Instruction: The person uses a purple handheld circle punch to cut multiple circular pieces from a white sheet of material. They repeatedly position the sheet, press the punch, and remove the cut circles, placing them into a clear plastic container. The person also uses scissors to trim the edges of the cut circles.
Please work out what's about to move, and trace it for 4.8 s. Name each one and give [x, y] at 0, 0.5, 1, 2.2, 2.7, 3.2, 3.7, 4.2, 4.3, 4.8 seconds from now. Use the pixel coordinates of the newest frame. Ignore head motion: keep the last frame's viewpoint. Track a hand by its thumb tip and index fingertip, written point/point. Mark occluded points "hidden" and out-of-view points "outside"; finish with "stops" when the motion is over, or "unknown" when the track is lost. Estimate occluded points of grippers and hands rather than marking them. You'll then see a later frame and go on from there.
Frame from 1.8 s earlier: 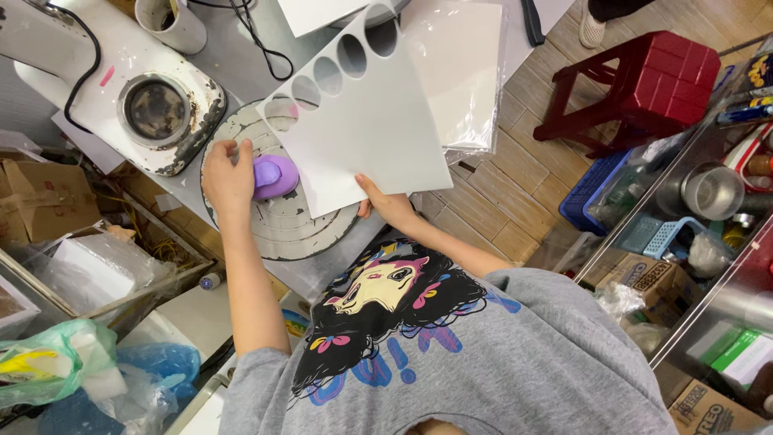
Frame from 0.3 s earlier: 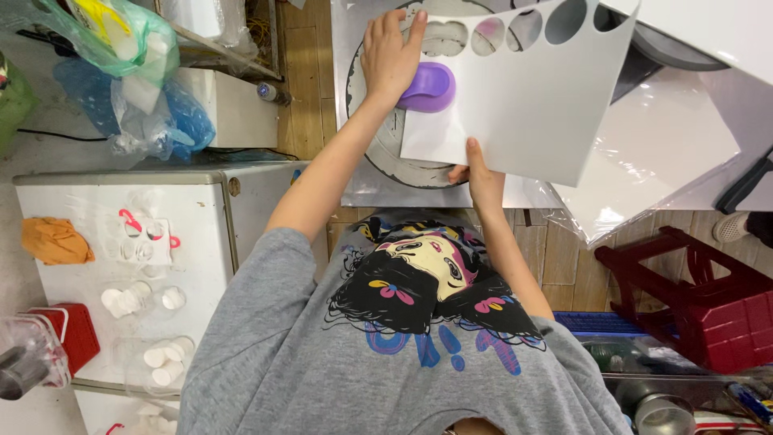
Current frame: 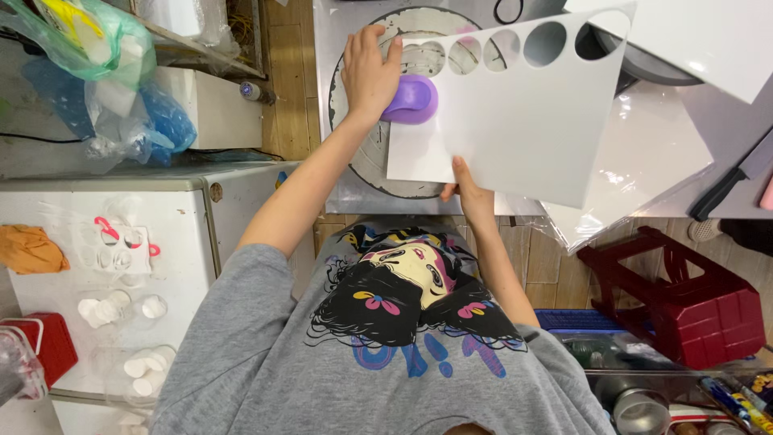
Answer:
purple circle punch: [409, 99] [415, 86] [418, 81] [410, 82] [410, 84] [407, 86] [406, 83] [409, 81] [408, 79] [403, 97]
white sheet with punched holes: [501, 111] [504, 112] [504, 109] [518, 73] [508, 74] [510, 46] [523, 49] [521, 49] [521, 49] [656, 80]
left hand: [397, 42]/[379, 31] [391, 47]/[381, 36] [372, 63]/[377, 29] [396, 45]/[383, 20] [386, 54]/[388, 18] [405, 43]/[386, 16] [404, 44]/[388, 20] [383, 48]/[393, 22] [387, 45]/[393, 17] [421, 73]/[420, 72]
right hand: [457, 157]/[450, 166] [459, 157]/[447, 169] [460, 155]/[447, 173] [463, 124]/[451, 137] [461, 128]/[451, 140] [466, 97]/[458, 108] [467, 100]/[461, 111] [466, 102]/[469, 102] [465, 102]/[460, 107] [551, 100]/[525, 104]

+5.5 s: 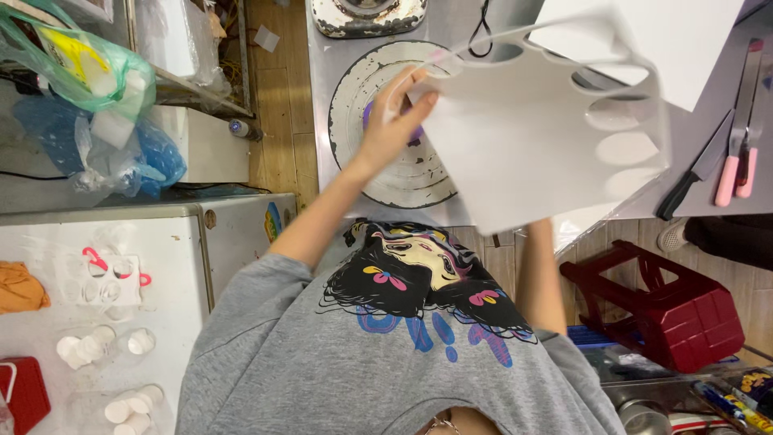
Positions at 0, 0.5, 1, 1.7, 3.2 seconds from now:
purple circle punch: [389, 122] [389, 122] [389, 122] [427, 112] [411, 147]
white sheet with punched holes: [537, 130] [496, 134] [481, 148] [570, 162] [573, 184]
left hand: [433, 100]/[436, 82] [428, 97]/[436, 78] [435, 94]/[452, 77] [432, 107]/[428, 81] [452, 133]/[447, 99]
right hand: [527, 150]/[521, 140] [553, 163]/[529, 145] [480, 169]/[479, 161] [564, 167]/[573, 166] [530, 174]/[520, 166]

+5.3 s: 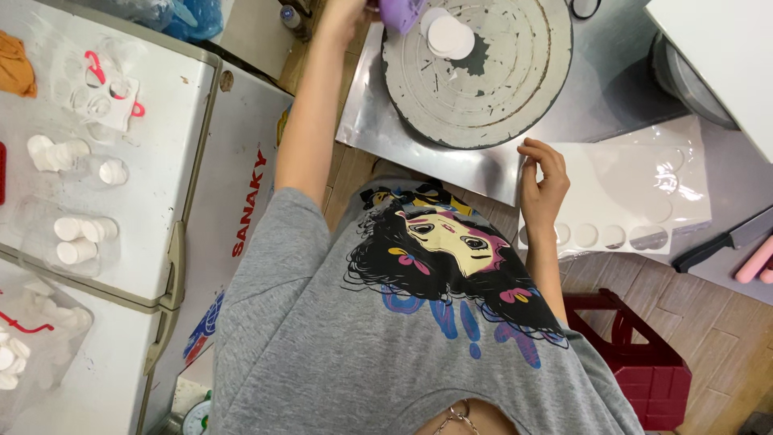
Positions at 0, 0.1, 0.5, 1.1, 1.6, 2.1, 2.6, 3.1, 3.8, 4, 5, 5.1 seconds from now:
purple circle punch: hidden hidden [374, 64] [361, 117] [391, 115] hidden hidden hidden hidden hidden hidden hidden
small bunch of white cut circles: [453, 39] [453, 39] [453, 39] [455, 48] [447, 41] [442, 87] [467, 60] [472, 70] [477, 73] [474, 61] [450, 66] [430, 68]
right hand: [529, 159]/[521, 150] [524, 151]/[518, 142] [460, 58]/[457, 36] [454, 56]/[445, 27] [464, 62]/[471, 40] [468, 80]/[447, 61] [507, 56]/[479, 46] [494, 79]/[466, 57] [500, 85]/[478, 57] [507, 75]/[482, 51] [449, 76]/[454, 75] [434, 80]/[439, 78]

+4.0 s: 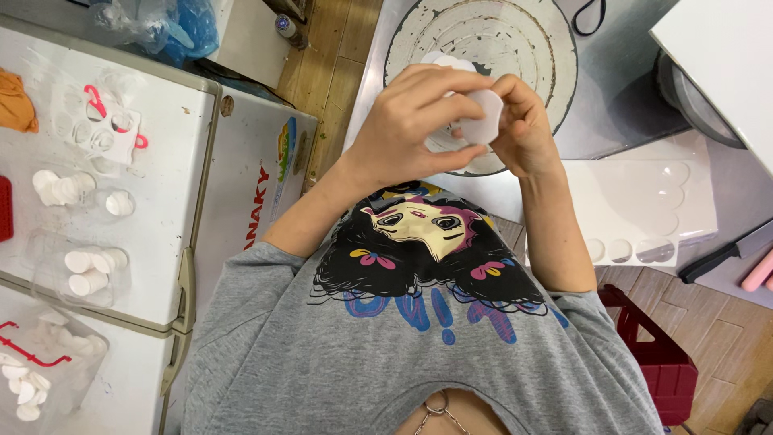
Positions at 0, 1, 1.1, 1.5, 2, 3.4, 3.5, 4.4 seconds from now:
small bunch of white cut circles: [482, 117] [457, 121] [437, 123] [295, 138] [110, 213] [65, 183] [72, 182] [64, 182]
left hand: [479, 146]/[470, 118] [451, 119]/[440, 79] [436, 122]/[431, 85] [277, 126]/[257, 122] [105, 213]/[92, 226] [78, 188]/[56, 181] [76, 188]/[52, 181] [81, 190]/[60, 186]
right hand: [515, 129]/[488, 99] [455, 124]/[461, 123] [440, 128]/[445, 126] [311, 132]/[314, 127] [112, 205]/[109, 199] [64, 178]/[60, 175] [80, 171]/[76, 171] [77, 186]/[53, 173]

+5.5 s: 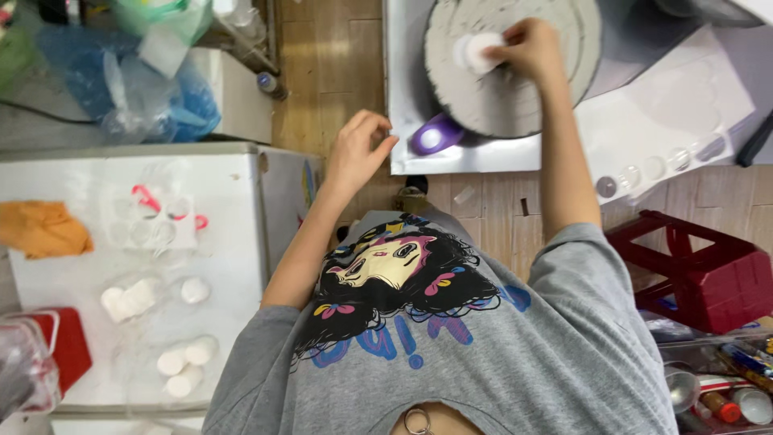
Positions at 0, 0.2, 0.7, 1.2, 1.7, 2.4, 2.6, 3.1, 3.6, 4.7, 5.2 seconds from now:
stack of white cut circles: [481, 52] [449, 65] [413, 96] [474, 73] [490, 72] [496, 81] [501, 82] [511, 82] [498, 60] [435, 83] [282, 222]
left hand: [391, 140]/[382, 124] [436, 83]/[410, 63] [414, 87]/[405, 73] [480, 92]/[474, 52] [508, 91]/[490, 63] [509, 111]/[482, 86] [513, 114]/[485, 86] [525, 115]/[498, 83] [510, 81]/[489, 58] [418, 84]/[419, 71] [269, 238]/[252, 227]
right hand: [490, 54]/[509, 41] [457, 71]/[472, 44] [432, 73]/[427, 56] [489, 25]/[437, 46] [522, 44]/[465, 61] [527, 84]/[478, 75] [520, 92]/[493, 79] [530, 98]/[509, 82] [517, 70]/[496, 64] [440, 80]/[431, 77] [290, 209]/[292, 205]

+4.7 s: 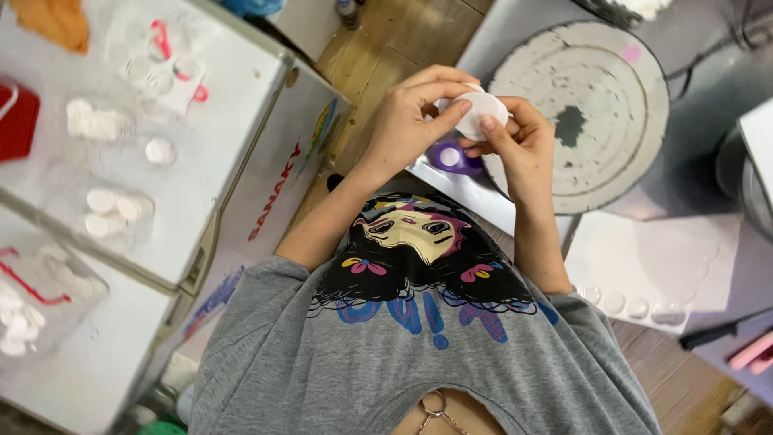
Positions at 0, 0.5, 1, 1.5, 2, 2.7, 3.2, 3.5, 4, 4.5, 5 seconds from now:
stack of white cut circles: [479, 115] [263, 148] [92, 242] [113, 205] [142, 203] [131, 203] [131, 203] hidden hidden hidden hidden
white crescent-shaped cutout: hidden hidden hidden [41, 312] [74, 300] [108, 234] [261, 185] [455, 212] [616, 250] [568, 186] [386, 139]
left hand: [464, 106]/[472, 95] [242, 154]/[230, 136] [84, 252]/[46, 246] [39, 313]/[34, 321] [74, 298]/[69, 301] [112, 238]/[103, 236] [248, 180]/[254, 171] [447, 202]/[459, 197] [611, 248]/[635, 239] [556, 180]/[570, 165] [375, 144]/[373, 126]
right hand: [486, 115]/[481, 107] [281, 140]/[286, 137] [110, 218]/[120, 223] [103, 199]/[104, 193] [143, 197]/[124, 197] [113, 235]/[102, 228] [282, 192]/[278, 180] [470, 223]/[470, 211] [601, 263]/[604, 256] [593, 244]/[592, 237] [434, 232]/[432, 218]

